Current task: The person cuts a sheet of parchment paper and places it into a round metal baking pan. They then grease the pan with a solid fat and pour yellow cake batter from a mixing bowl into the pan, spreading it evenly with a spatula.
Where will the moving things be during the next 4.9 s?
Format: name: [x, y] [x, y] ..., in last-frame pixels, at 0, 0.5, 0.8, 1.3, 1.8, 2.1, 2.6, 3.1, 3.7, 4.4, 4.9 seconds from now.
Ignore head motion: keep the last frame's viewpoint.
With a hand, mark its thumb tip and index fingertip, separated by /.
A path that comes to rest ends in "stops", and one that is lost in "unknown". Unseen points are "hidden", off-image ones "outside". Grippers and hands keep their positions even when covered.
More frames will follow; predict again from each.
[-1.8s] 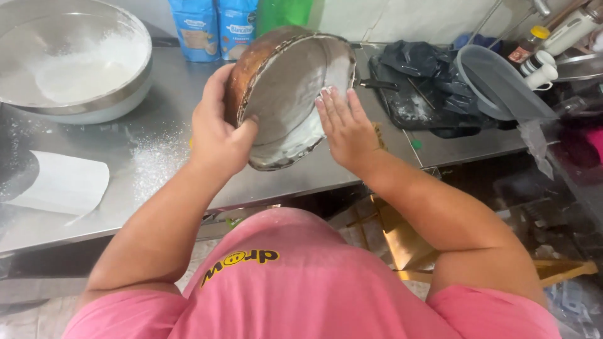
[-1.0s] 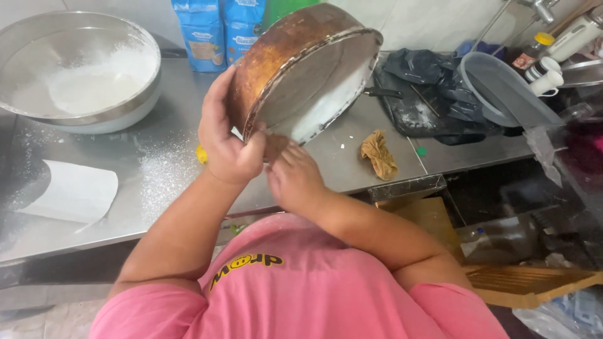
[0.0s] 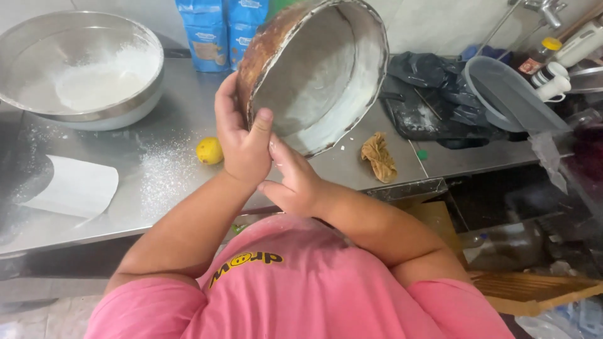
round metal baking pan: [313, 77] [305, 127] [311, 146] [289, 155] stops
white parchment paper sheet: [74, 187] [74, 187] [74, 187] [142, 163] [293, 146] [289, 155] [292, 162] [288, 161] [292, 160] [294, 162] [103, 202]
left hand: [266, 109]/[235, 72] [248, 128]/[246, 123] [144, 194]/[131, 167] [115, 180]/[124, 179] [271, 137]/[260, 116] [264, 146]/[257, 132] [274, 150]/[274, 148] [276, 168]/[278, 163] [266, 173]/[270, 161] [269, 166]/[271, 162] [256, 153]/[247, 146]
right hand: [256, 182]/[255, 133] [334, 176]/[327, 178] [340, 183]/[331, 186] [316, 193]/[316, 142] [313, 138]/[320, 111] [302, 146]/[309, 118] [297, 151]/[301, 129] [300, 176]/[289, 150] [310, 181]/[304, 148] [319, 171]/[312, 171] [306, 165]/[299, 156]

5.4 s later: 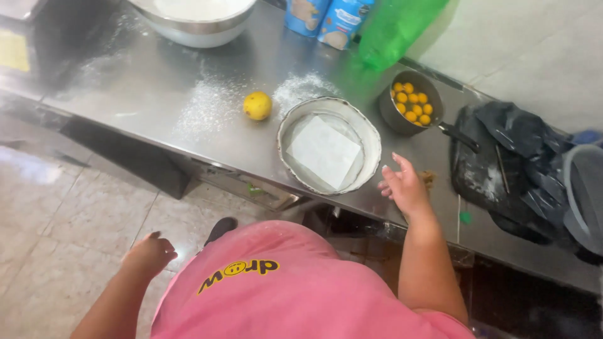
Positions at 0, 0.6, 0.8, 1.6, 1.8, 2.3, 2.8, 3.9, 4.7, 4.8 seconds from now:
round metal baking pan: [329, 146] [322, 158] [225, 150] [128, 95] [133, 83] stops
bowl with metal sieve of flour: [193, 11] [193, 11] [193, 11] [193, 11] [193, 11] outside [290, 43] [342, 72] stops
left hand: [167, 255]/[171, 253] [96, 285]/[104, 275] [38, 309]/[42, 290] [21, 290]/[33, 277] [12, 254]/[26, 244] [52, 148]/[48, 117] [89, 131]/[77, 113] outside outside outside
right hand: [386, 169]/[394, 156] [370, 194]/[362, 194] [277, 179]/[274, 182] [161, 101]/[185, 101] [180, 60]/[215, 51] [213, 54]/[236, 47] [264, 95]/[290, 92] unknown

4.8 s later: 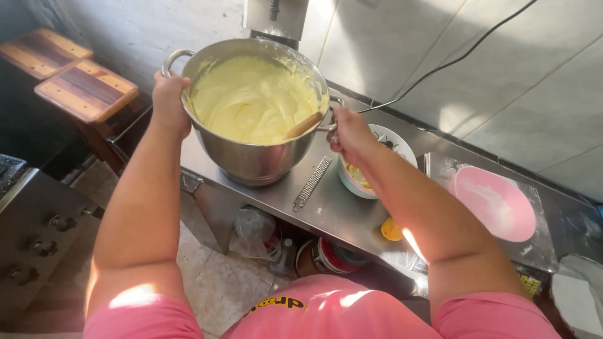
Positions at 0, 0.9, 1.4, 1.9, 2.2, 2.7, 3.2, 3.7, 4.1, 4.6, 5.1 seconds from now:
steel mixing bowl of batter: [254, 108] [298, 176] outside outside outside outside outside outside outside outside outside
spatula with wooden handle: [298, 130] [298, 130] [551, 335] outside outside outside outside outside outside outside outside
left hand: [186, 84]/[178, 77] [218, 177]/[204, 158] outside outside outside outside outside outside outside outside outside
right hand: [333, 112]/[333, 121] [385, 194]/[374, 210] outside outside outside outside outside outside outside outside outside

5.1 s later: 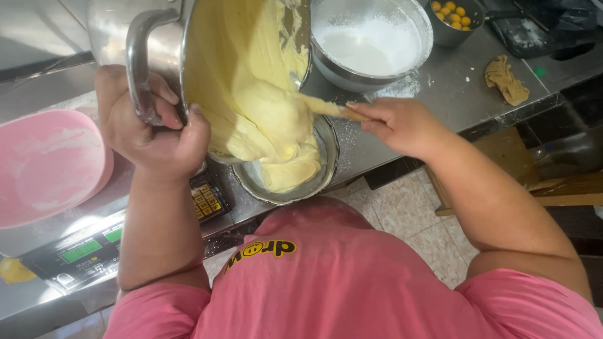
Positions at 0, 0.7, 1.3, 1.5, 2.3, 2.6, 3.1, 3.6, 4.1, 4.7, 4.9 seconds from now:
steel mixing bowl of batter: [207, 61] [218, 59] [239, 45] [242, 41] [209, 24] [212, 29] [225, 30] [227, 36] [227, 57] stops
spatula with wooden handle: [316, 105] [329, 84] [313, 136] [309, 141] [316, 151] [315, 146] [321, 135] [338, 129] [306, 121] [303, 114] [312, 140]
left hand: [187, 100]/[167, 121] [186, 96]/[173, 110] [199, 74]/[186, 87] [192, 61]/[176, 73] [123, 15]/[91, 18] [139, 25]/[114, 27] [150, 19]/[141, 16] [161, 28]/[142, 45] [261, 218]/[262, 202] [273, 202]/[259, 196] [273, 200]/[259, 195]
right hand: [365, 122]/[349, 103] [378, 123]/[371, 102] [345, 159]/[334, 145] [344, 165]/[333, 147] [363, 164]/[347, 154] [370, 159]/[351, 149] [371, 151]/[360, 138] [401, 131]/[385, 117] [343, 100]/[337, 96] [345, 98]/[353, 101] [336, 124]/[347, 125]

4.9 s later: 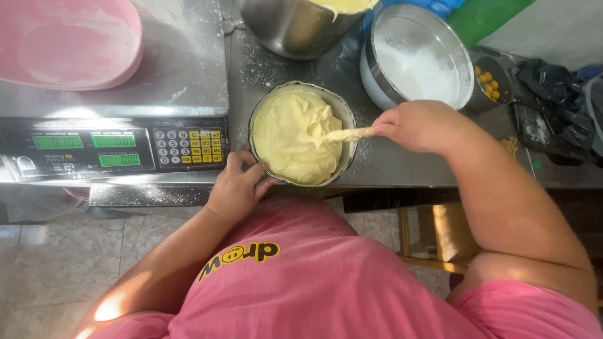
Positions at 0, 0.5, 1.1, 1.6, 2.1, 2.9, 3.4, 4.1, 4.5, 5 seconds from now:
spatula with wooden handle: [341, 136] [351, 102] [346, 126] [346, 108] [353, 89] [344, 103] [343, 103] [334, 101] [328, 96] [324, 101]
left hand: [275, 178]/[264, 168] [277, 181]/[265, 171] [262, 173]/[257, 178] [270, 176]/[261, 175] [274, 179]/[271, 175] [277, 169]/[267, 175] [272, 163]/[261, 169] [277, 169]/[264, 179] [267, 164]/[256, 173] [276, 173]/[264, 179]
right hand: [374, 129]/[378, 135] [403, 103]/[395, 97] [399, 124]/[401, 126] [402, 103]/[402, 117] [401, 77]/[417, 104] [396, 82]/[410, 103] [403, 91]/[410, 114] [381, 93]/[395, 112] [379, 87]/[397, 112] [375, 90]/[393, 107]

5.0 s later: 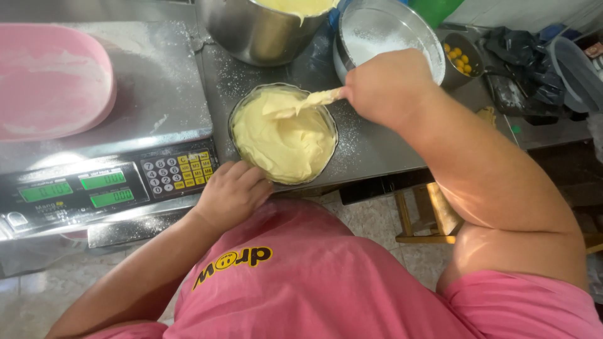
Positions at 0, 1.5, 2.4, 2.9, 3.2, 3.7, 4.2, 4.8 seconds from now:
spatula with wooden handle: [305, 103] [328, 95] [331, 145] [334, 133] [342, 104] outside [327, 9] [382, 44]
left hand: [270, 181]/[260, 189] [264, 179]/[256, 184] [266, 180]/[259, 185] [267, 183]/[261, 185] [268, 186]/[262, 187] [266, 182]/[266, 186] [261, 181]/[264, 185] [253, 182]/[266, 180]
right hand: [353, 85]/[372, 98] [379, 99]/[391, 98] [368, 142]/[369, 143] [381, 140]/[376, 137] [389, 131]/[381, 126] [406, 22]/outside [396, 46]/[370, 20] [440, 94]/[441, 70]

